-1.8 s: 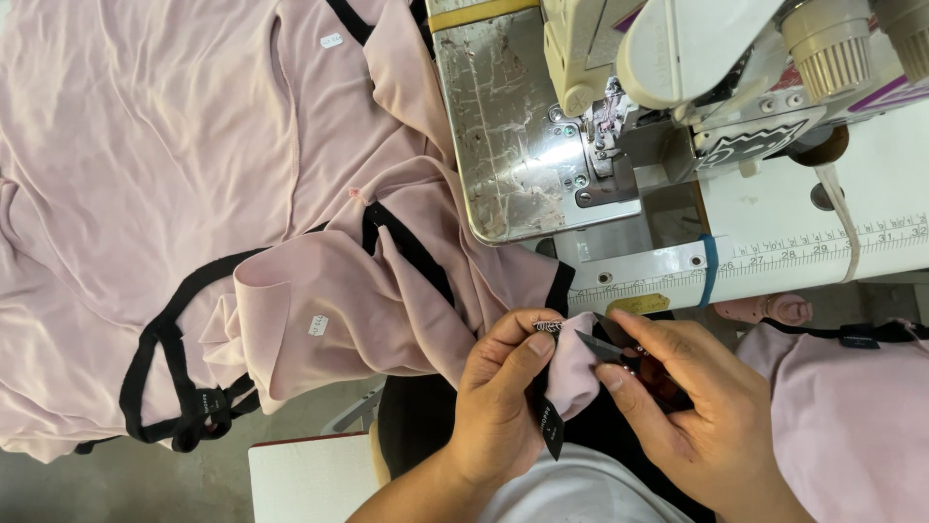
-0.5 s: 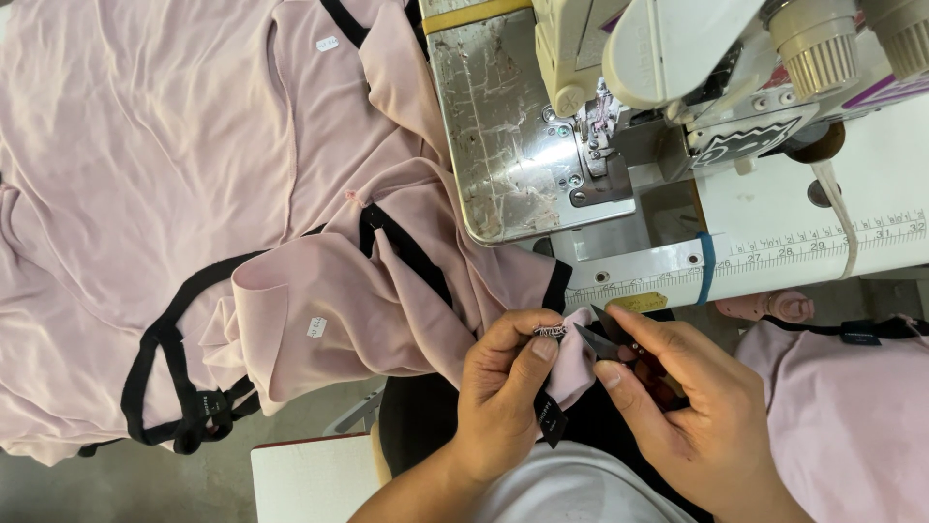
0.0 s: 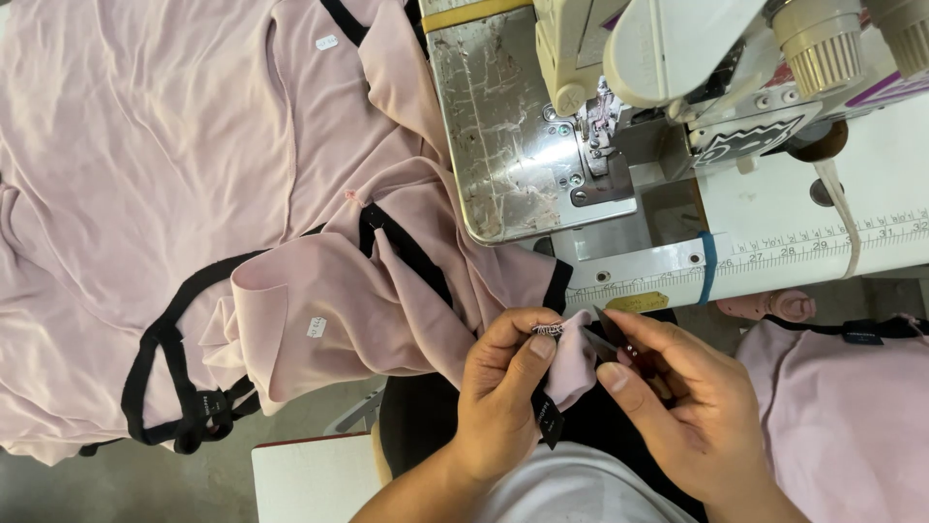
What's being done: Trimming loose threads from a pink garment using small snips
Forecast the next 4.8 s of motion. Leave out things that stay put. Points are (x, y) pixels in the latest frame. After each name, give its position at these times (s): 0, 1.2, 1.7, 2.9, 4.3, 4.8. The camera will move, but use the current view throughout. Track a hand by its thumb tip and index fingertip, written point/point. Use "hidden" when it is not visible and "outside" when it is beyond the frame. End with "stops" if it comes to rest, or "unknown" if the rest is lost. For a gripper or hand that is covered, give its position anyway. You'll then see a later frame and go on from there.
small dark red thread snips: (633, 359) (664, 345) (676, 350) (723, 250) (661, 309) (672, 291)
left hand: (544, 337)/(559, 331) (549, 338)/(566, 329) (583, 346)/(603, 334) (582, 318)/(578, 317) (600, 316)/(575, 284) (587, 330)/(595, 295)
right hand: (607, 370)/(609, 316) (619, 360)/(620, 321) (627, 346)/(610, 357) (695, 243)/(676, 245) (603, 316)/(594, 302) (627, 283)/(626, 298)

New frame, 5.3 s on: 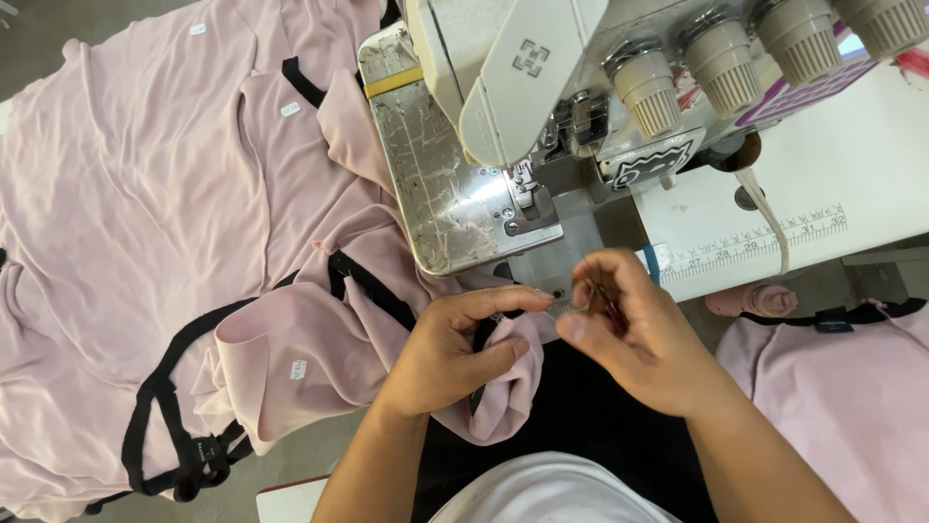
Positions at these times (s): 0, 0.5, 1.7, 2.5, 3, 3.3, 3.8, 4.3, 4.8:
small dark red thread snips: (607, 308) (584, 335) (653, 264) (629, 233) (595, 394) (620, 351) (587, 437) (615, 286) (597, 309)
pink garment with black trim: (374, 334) (377, 335) (370, 336) (163, 444) (291, 352) (336, 326) (264, 319) (357, 298) (346, 328)
left hand: (518, 342)/(544, 303) (522, 353)/(544, 297) (536, 365)/(531, 262) (228, 415)/(251, 291) (502, 448)/(494, 371) (502, 345)/(487, 297) (457, 357)/(434, 375) (524, 260)/(519, 269) (497, 304)/(491, 319)
right hand: (566, 322)/(573, 283) (558, 339)/(540, 310) (604, 259)/(598, 258) (601, 235)/(650, 242) (523, 433)/(516, 358) (548, 353)/(560, 364) (524, 489)/(515, 448) (539, 289)/(598, 312) (525, 317)/(544, 343)

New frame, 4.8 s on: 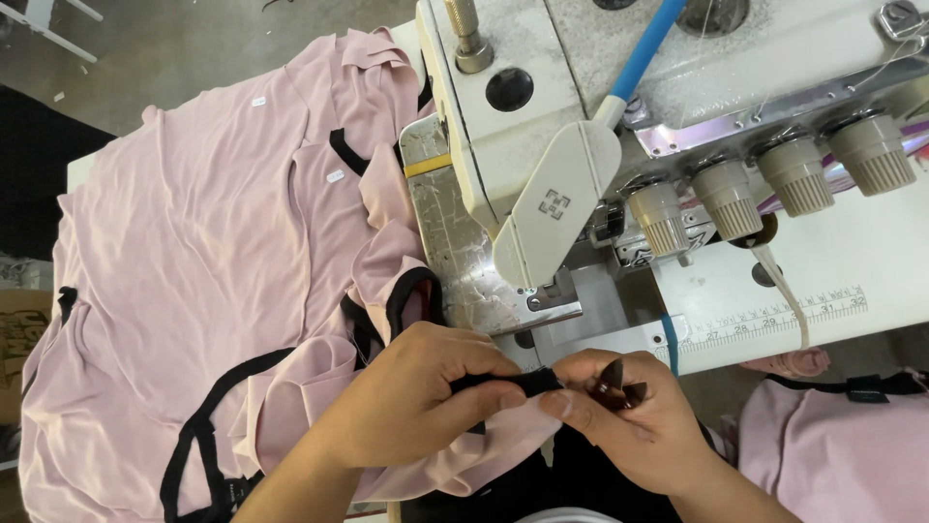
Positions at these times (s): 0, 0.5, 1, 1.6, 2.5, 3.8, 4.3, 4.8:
small dark red thread snips: (615, 389) (630, 400) (638, 398) (646, 404) (631, 365) (621, 340) (610, 319) (642, 327)
pink garment with black trim: (385, 400) (376, 408) (381, 399) (399, 401) (395, 396) (383, 370) (384, 379) (378, 398)
left hand: (523, 389)/(516, 400) (520, 414)/(480, 414) (524, 399)/(495, 397) (531, 386)/(504, 373) (545, 327)/(543, 321) (517, 282)/(499, 297) (490, 286)/(474, 292) (518, 294)/(504, 283)
right hand: (548, 393)/(565, 419) (560, 391)/(562, 378) (568, 400)/(568, 390) (578, 388)/(574, 389) (573, 346)/(577, 345) (575, 315)/(590, 329) (569, 296)/(571, 297) (586, 308)/(587, 294)

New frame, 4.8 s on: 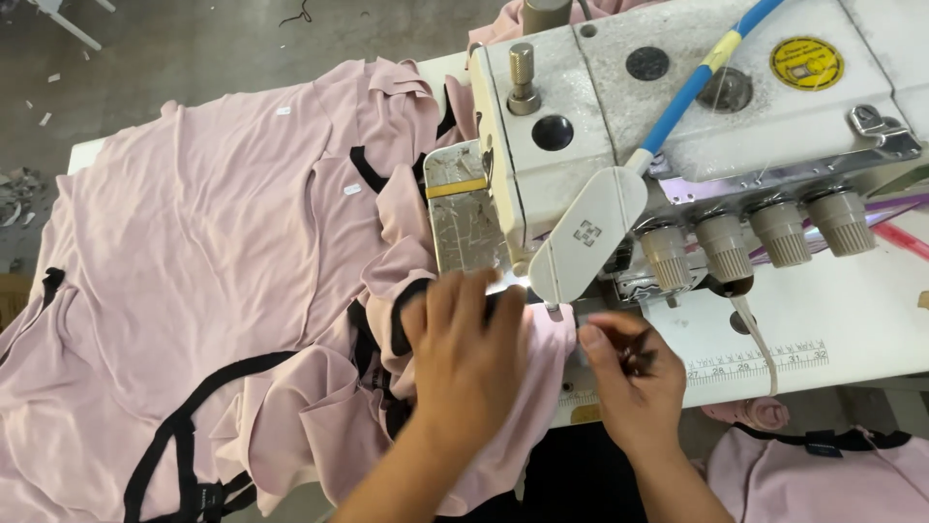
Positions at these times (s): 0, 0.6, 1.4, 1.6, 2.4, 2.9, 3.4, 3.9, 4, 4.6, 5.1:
small dark red thread snips: (636, 356) (615, 399) (613, 396) (616, 396) (622, 389) (624, 385) (634, 384) (637, 375) stops
pink garment with black trim: (389, 400) (412, 390) (406, 382) (406, 386) (403, 390) (403, 388) stops
left hand: (528, 314)/(518, 302) (574, 374)/(563, 317) (572, 364)/(561, 317) (567, 366)/(563, 314) (562, 373)/(561, 312) (566, 373)/(564, 310) (561, 372)/(538, 319) (563, 365)/(539, 318) (563, 363)/(539, 316) (554, 357)/(549, 325) (555, 352)/(545, 322)
right hand: (585, 334)/(586, 322) (559, 388)/(551, 377) (568, 385)/(561, 394) (571, 385)/(563, 389) (574, 380)/(567, 384) (577, 372)/(573, 368) (575, 378)/(579, 367) (576, 372)/(586, 364) (577, 372)/(587, 364) (572, 375)/(591, 371) (574, 368)/(592, 363)

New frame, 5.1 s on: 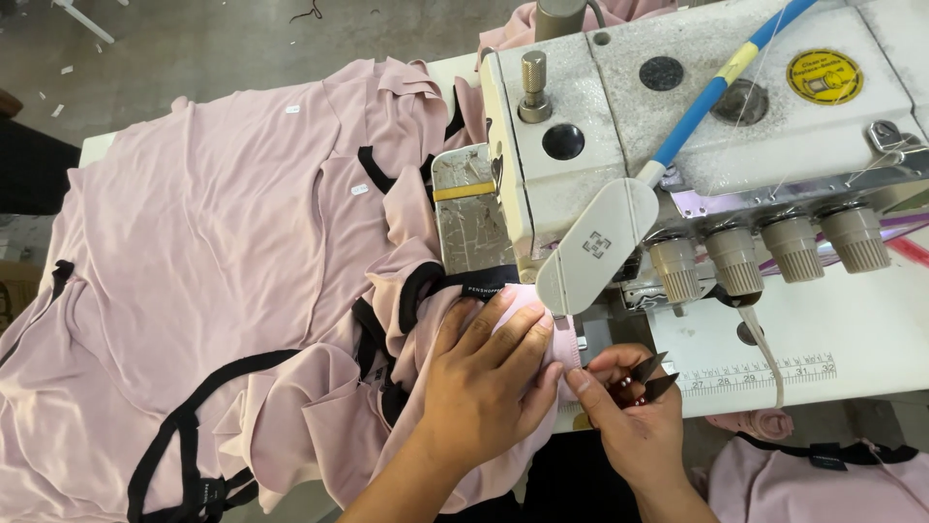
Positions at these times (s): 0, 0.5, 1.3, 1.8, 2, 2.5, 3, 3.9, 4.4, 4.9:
small dark red thread snips: (644, 381) (640, 374) (617, 402) (623, 453) (622, 447) (619, 433) (615, 423) (547, 406) (607, 397) (597, 401)
pink garment with black trim: (406, 385) (409, 379) (424, 364) (419, 373) (419, 370) (414, 371) (419, 365) (398, 331) (379, 378) (407, 380)
left hand: (558, 359)/(548, 328) (556, 350)/(542, 313) (336, 357)/(358, 334) (550, 414)/(536, 361) (549, 408)/(536, 361) (546, 397)/(533, 351) (553, 382)/(530, 330) (503, 239)/(491, 174) (509, 387)/(480, 298) (462, 256)/(440, 248)
right hand: (576, 374)/(594, 370) (575, 371)/(600, 355) (554, 412)/(556, 394) (561, 450)/(560, 463) (564, 448)/(573, 460) (557, 435)/(561, 448) (557, 425)/(557, 430) (489, 403)/(493, 397) (554, 394)/(551, 379) (542, 393)/(551, 379)

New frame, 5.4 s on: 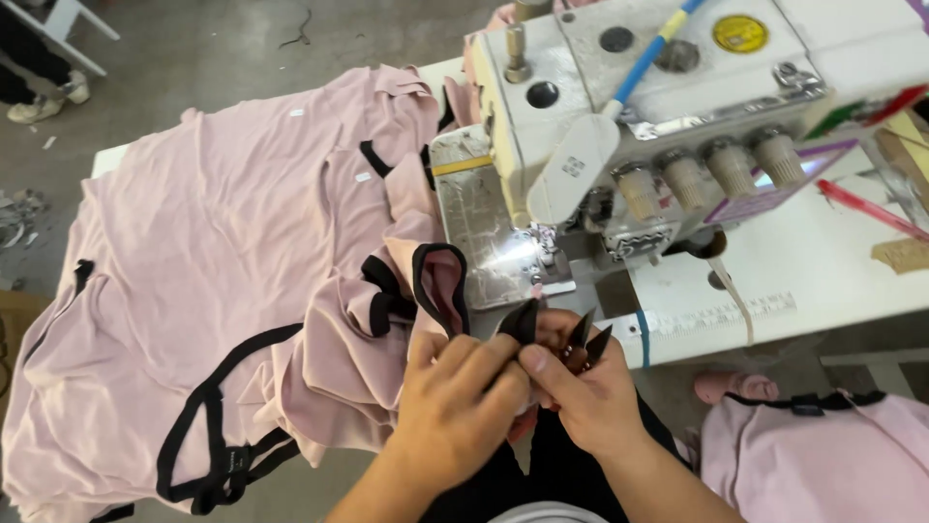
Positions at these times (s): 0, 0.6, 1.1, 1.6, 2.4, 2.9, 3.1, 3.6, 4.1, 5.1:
small dark red thread snips: (582, 347) (648, 361) (665, 385) (633, 379) (639, 361) (638, 363) (626, 373) (599, 367) (598, 383) (607, 370)
pink garment with black trim: (392, 356) (411, 374) (408, 370) (404, 375) (405, 372) (403, 377) (404, 378) (400, 379) (401, 383) (397, 399)
left hand: (514, 364)/(503, 379) (523, 342)/(524, 367) (531, 355)/(535, 373) (562, 372)/(553, 392) (549, 353)/(552, 367) (555, 369)/(551, 386) (557, 370)/(549, 393) (547, 334)/(553, 352) (551, 346)/(552, 366) (531, 414)/(561, 423)
right hand: (534, 347)/(522, 334) (606, 363)/(593, 373) (610, 384)/(598, 388) (579, 376)/(572, 365) (586, 369)/(573, 350) (587, 363)/(573, 355) (580, 368)/(576, 369) (558, 358)/(581, 387) (560, 378)/(573, 388) (556, 389)/(543, 347)

